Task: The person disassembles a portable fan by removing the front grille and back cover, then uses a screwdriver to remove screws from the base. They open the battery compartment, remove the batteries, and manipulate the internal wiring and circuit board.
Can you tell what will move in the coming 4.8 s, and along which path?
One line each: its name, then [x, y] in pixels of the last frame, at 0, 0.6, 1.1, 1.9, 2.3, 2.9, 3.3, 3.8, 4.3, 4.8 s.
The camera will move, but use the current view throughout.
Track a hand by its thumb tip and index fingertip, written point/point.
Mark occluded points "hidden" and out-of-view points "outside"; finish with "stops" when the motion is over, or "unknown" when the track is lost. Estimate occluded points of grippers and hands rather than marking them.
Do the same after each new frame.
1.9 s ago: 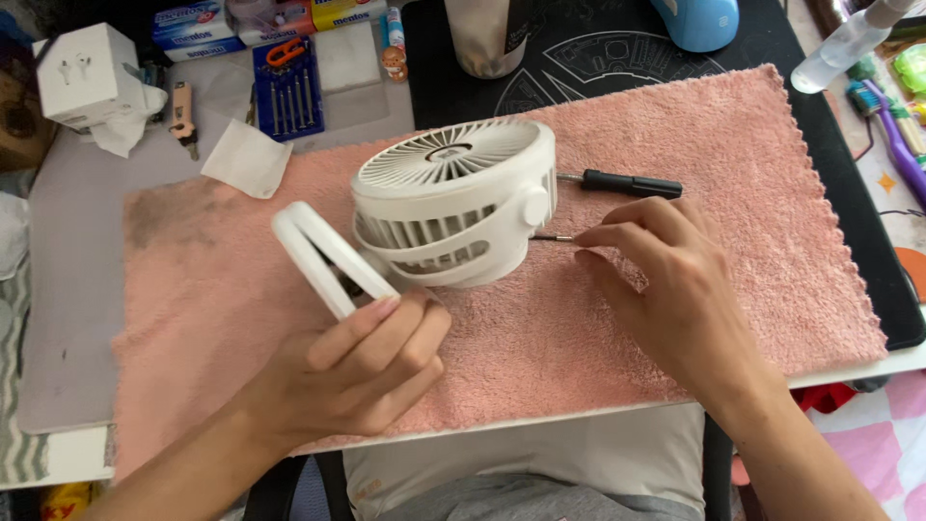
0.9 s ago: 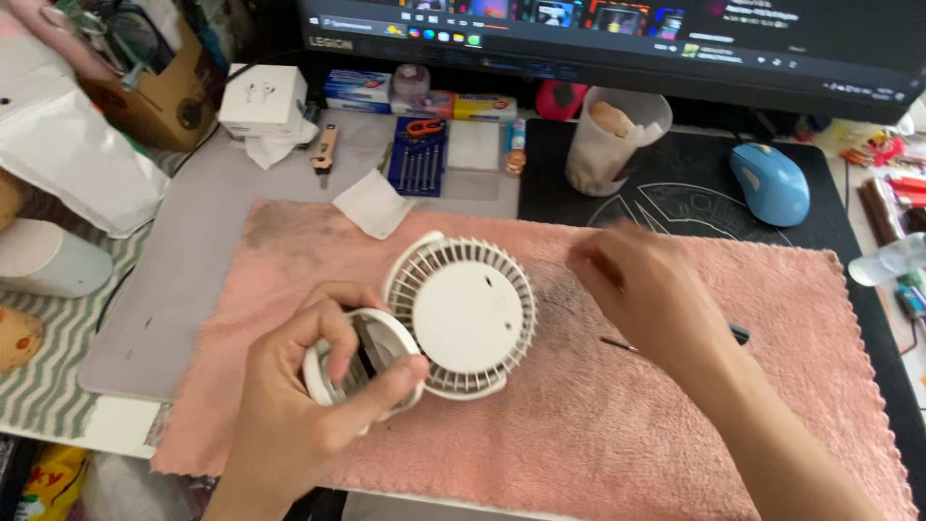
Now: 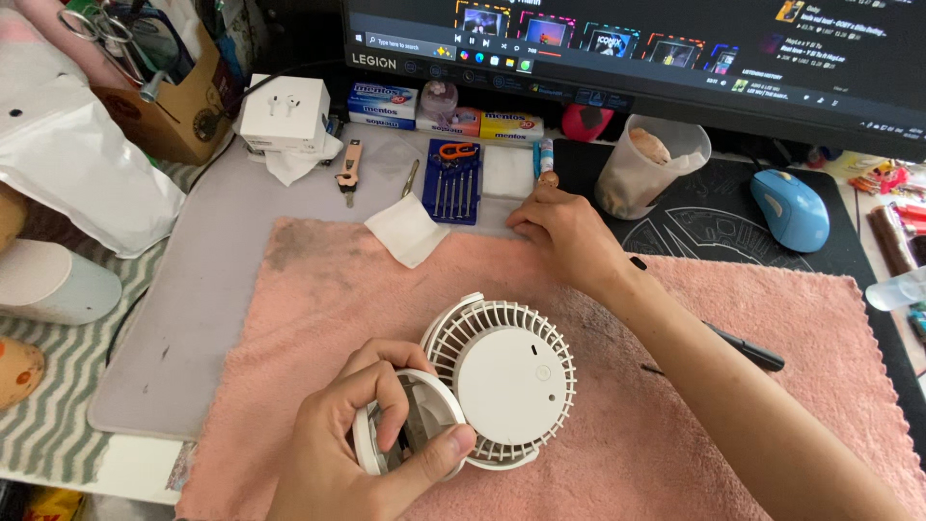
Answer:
white portable clip fan: [477, 391] [482, 402] [485, 404] [549, 385] [552, 383] [545, 385] [535, 377] [529, 370] [517, 366] [520, 365]
round white back cover: [509, 385] [516, 394] [516, 402] [575, 376] [579, 370] [575, 369] [561, 364] [556, 358] [545, 353] [549, 353]
white folded wipe: [407, 230] [407, 230] [622, 243] [683, 228] stops
small black tab with ring: [638, 263] [638, 263] [638, 263] [638, 263] [610, 263] [455, 174] [395, 175] [386, 165] stops
left hand: [466, 445]/[378, 457] [474, 454]/[386, 463] [467, 458]/[377, 466] [514, 427]/[441, 428] [523, 416]/[454, 419] [531, 408]/[463, 407] [527, 406]/[464, 398] [525, 399]/[465, 391] [516, 395]/[459, 385] [515, 397]/[458, 388]
right hand: [522, 230]/[513, 234] [453, 232]/[448, 195] [656, 246]/[645, 247] [651, 299]/[661, 292] [622, 284]/[627, 282] [476, 175]/[464, 180] [390, 172]/[385, 159] [389, 149]/[392, 148] [407, 159]/[403, 153] [393, 142]/[391, 145]

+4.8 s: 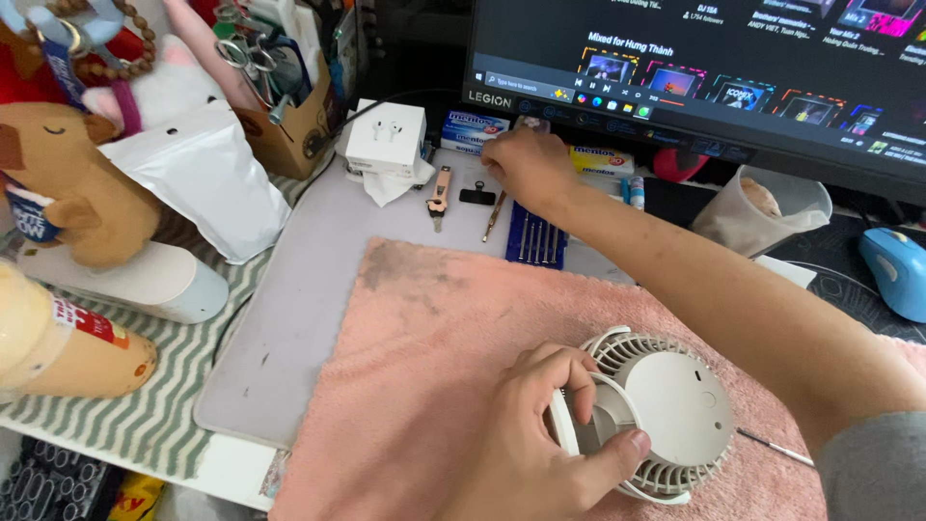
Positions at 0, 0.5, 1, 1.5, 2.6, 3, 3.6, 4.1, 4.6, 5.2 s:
white portable clip fan: [645, 415] [645, 417] [650, 418] [651, 415] [645, 453] [674, 430] [708, 436] outside [792, 511] outside
round white back cover: [680, 408] [679, 409] [681, 410] [688, 408] [675, 466] [668, 429] hidden hidden hidden hidden
left hand: [639, 449]/[576, 430] [637, 449]/[578, 432] [640, 451]/[577, 434] [639, 460]/[574, 440] outside/[569, 407] outside/[587, 390] [622, 386]/[630, 394] [672, 406]/[710, 435] [768, 452]/[660, 355] [825, 520]/[804, 431]
right hand: [486, 167]/[484, 170] [487, 160]/[492, 166] [433, 217]/[445, 207] [460, 204]/[484, 207] [739, 480]/[708, 414] [757, 456]/[745, 352] outside/[825, 374] outside/[831, 416] outside/[865, 478] [899, 461]/[771, 423]

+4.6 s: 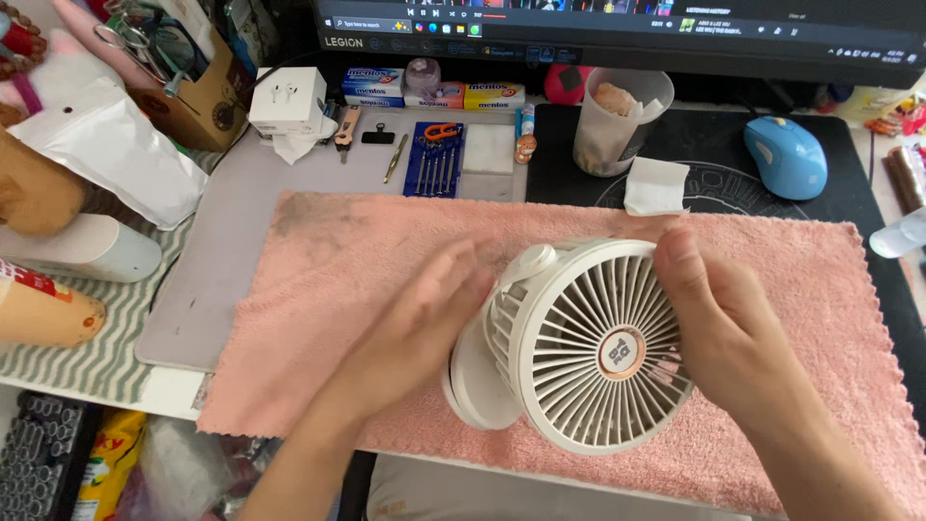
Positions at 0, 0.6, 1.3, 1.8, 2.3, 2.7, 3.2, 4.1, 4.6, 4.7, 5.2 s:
white portable clip fan: [579, 347] [549, 383] [535, 376] [532, 377] [520, 299] [548, 316] [552, 310] [559, 313] [483, 290] [497, 300] [491, 324]
round white back cover: hidden hidden hidden hidden hidden hidden hidden [614, 337] [550, 289] [570, 294] [557, 300]
left hand: [488, 277]/[482, 240] [497, 310]/[534, 262] [472, 278]/[512, 254] [457, 269]/[500, 256] [443, 246]/[475, 219] [459, 261]/[488, 271] [450, 275]/[469, 241] [479, 306]/[474, 247] [462, 298]/[454, 242] [485, 314]/[471, 259] [484, 402]/[464, 216]
right hand: [674, 237]/[642, 314] [652, 290]/[589, 288] [645, 278]/[610, 313] [649, 286]/[585, 318] [594, 421]/[611, 235] [623, 338]/[607, 255] [657, 293]/[596, 249] [646, 260]/[582, 253] [570, 346]/[581, 236] [548, 336]/[578, 243] [561, 330]/[563, 263]

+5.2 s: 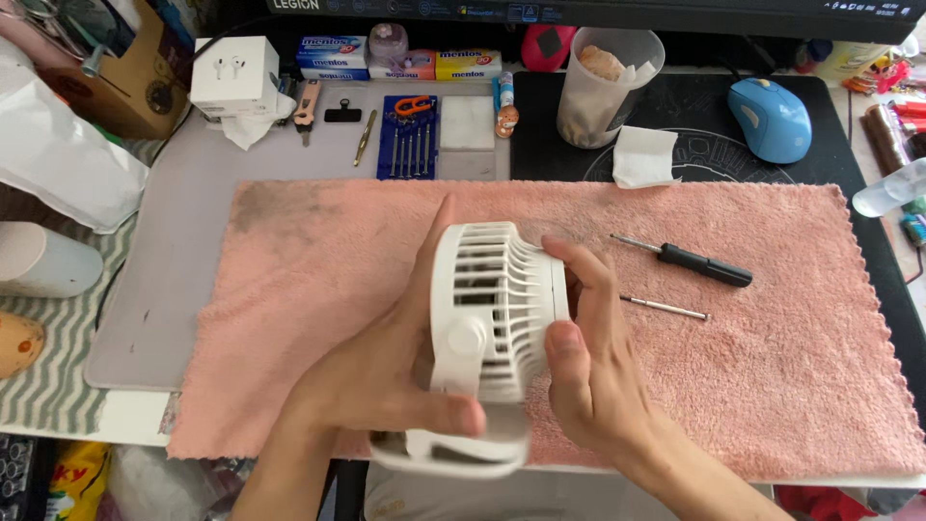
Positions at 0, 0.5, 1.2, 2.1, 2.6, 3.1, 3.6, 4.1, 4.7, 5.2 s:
white portable clip fan: [489, 330] [490, 338] [463, 331] [435, 357] [431, 365] [463, 354] [478, 352] [484, 354] [493, 343] [549, 332]
round white back cover: [557, 297] [551, 283] [670, 252] [591, 265] [442, 232] [460, 247] stops
green circuit board with wires: hidden hidden [535, 322] [463, 376] [464, 389] [506, 368] [539, 360] [562, 359] [576, 324] [603, 296]
left hand: [493, 426]/[448, 209] [488, 357]/[533, 298] [397, 357]/[399, 356] [320, 356]/[413, 303] [324, 361]/[442, 289] [391, 370]/[491, 344] [416, 364]/[492, 346] [422, 353]/[490, 343] [435, 304]/[500, 319] [460, 318]/[517, 287]
right hand: [567, 332]/[559, 254] [565, 310]/[538, 237] [738, 238]/[648, 196] [606, 237]/[581, 236] [487, 248]/[467, 206] [540, 376]/[548, 363] [575, 361]/[575, 360] [600, 360]/[597, 363] [608, 342]/[606, 318] [636, 291]/[630, 271]

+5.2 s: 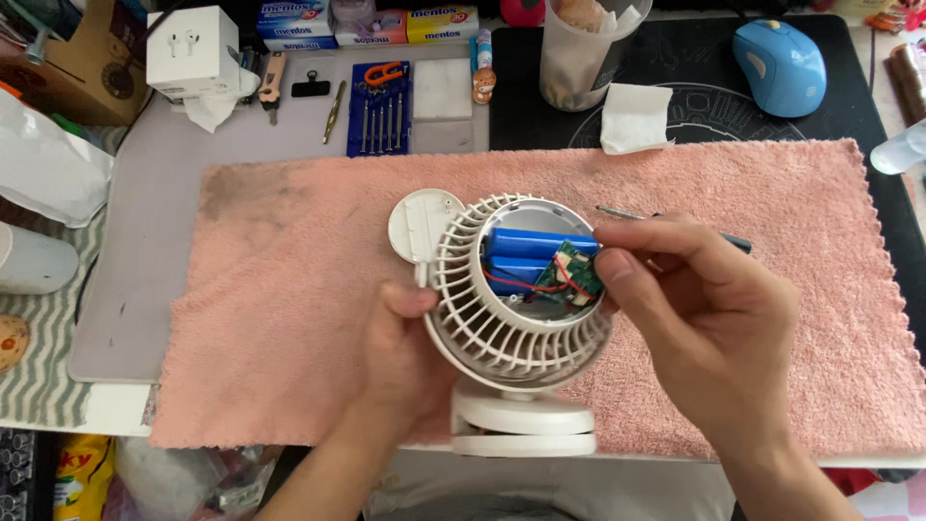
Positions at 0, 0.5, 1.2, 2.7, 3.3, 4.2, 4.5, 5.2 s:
white portable clip fan: [518, 311] [536, 303] [518, 288] stops
green circuit board with wires: [573, 272] [578, 265] [567, 246] [541, 230] stops
left hand: [427, 299]/[489, 263] [477, 246]/[513, 255] [526, 241]/[540, 219] [518, 209]/[516, 211] [525, 214]/[519, 214] [533, 214]/[539, 208] [527, 206]/[533, 208] [528, 206]/[529, 206]
right hand: [609, 266]/[602, 243] [606, 249]/[587, 237] [583, 226]/[574, 243] [559, 227]/[555, 249] stops

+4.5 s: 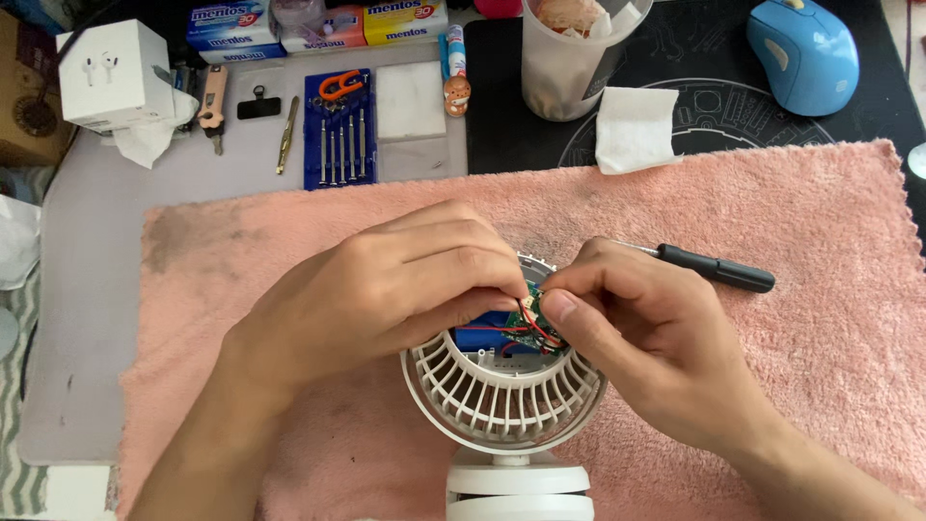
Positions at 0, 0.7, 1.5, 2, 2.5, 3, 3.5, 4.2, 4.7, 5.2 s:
green circuit board with wires: [537, 318] [539, 317] [536, 318] [522, 339] [518, 348] [524, 343] [530, 334] [537, 321] [536, 318] [541, 329]
left hand: [511, 309]/[519, 302] [513, 305]/[514, 297] [512, 318]/[524, 297] [496, 355]/[500, 348] [509, 352]/[493, 352] [508, 345]/[504, 345] [511, 344]/[507, 344] [507, 333]/[519, 311] [511, 325]/[521, 304] [511, 343]/[531, 315]
right hand: [553, 305]/[543, 329] [555, 300]/[547, 324] [558, 314]/[539, 321] [548, 344]/[539, 327] [530, 353]/[521, 334] [531, 349]/[525, 339] [535, 343]/[529, 337] [549, 321]/[541, 330] [550, 315]/[544, 329] [652, 299]/[622, 280]

